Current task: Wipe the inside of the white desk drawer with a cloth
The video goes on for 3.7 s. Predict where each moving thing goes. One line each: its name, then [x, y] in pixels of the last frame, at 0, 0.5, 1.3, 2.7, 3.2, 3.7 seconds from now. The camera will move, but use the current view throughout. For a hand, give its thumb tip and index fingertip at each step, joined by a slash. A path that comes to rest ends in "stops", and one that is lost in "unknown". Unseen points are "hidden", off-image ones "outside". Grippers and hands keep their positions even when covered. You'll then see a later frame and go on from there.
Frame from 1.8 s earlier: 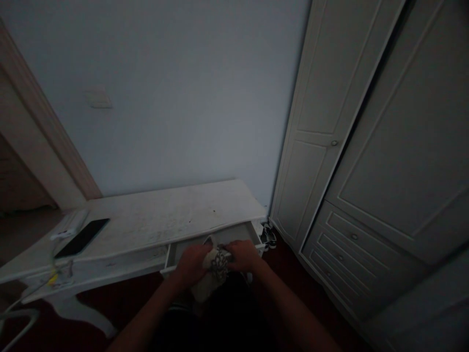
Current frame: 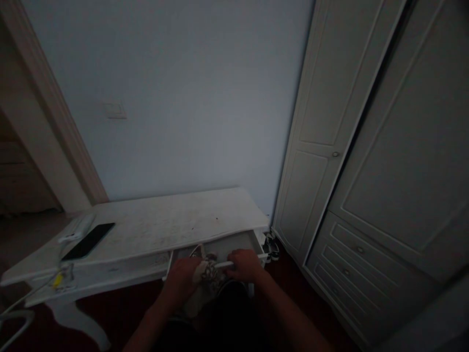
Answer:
cream patterned cloth: [205, 276] [183, 267] [166, 280] [226, 268] [196, 269] hidden
left hand: [196, 276]/[202, 270] [179, 294]/[190, 278] [161, 300]/[173, 287] [226, 254]/[224, 249] [198, 256]/[198, 255] unknown

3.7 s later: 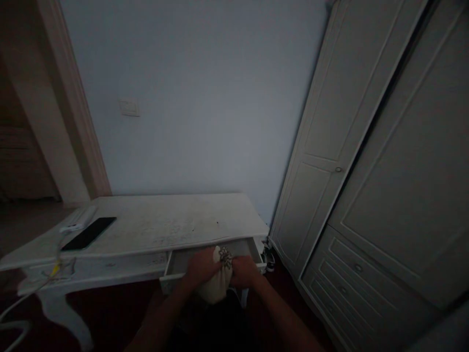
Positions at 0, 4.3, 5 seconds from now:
cream patterned cloth: hidden [181, 259] [176, 280]
white desk drawer: [214, 261] [221, 281] [219, 276]
right hand: [226, 282]/[231, 275] [175, 272]/[180, 246] [187, 305]/[181, 296]

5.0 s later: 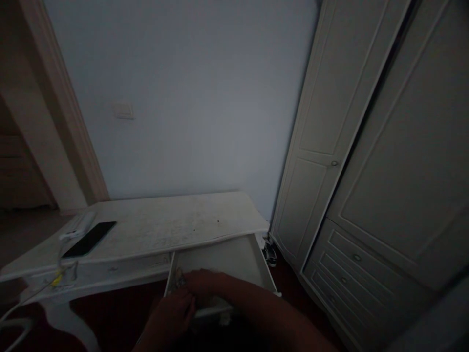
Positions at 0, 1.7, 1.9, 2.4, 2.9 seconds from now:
cream patterned cloth: [180, 280] [190, 264] [187, 267] [214, 268] hidden
right hand: [192, 304]/[185, 296] [190, 281]/[191, 250] [183, 288]/[186, 256] [219, 291]/[218, 268] unknown

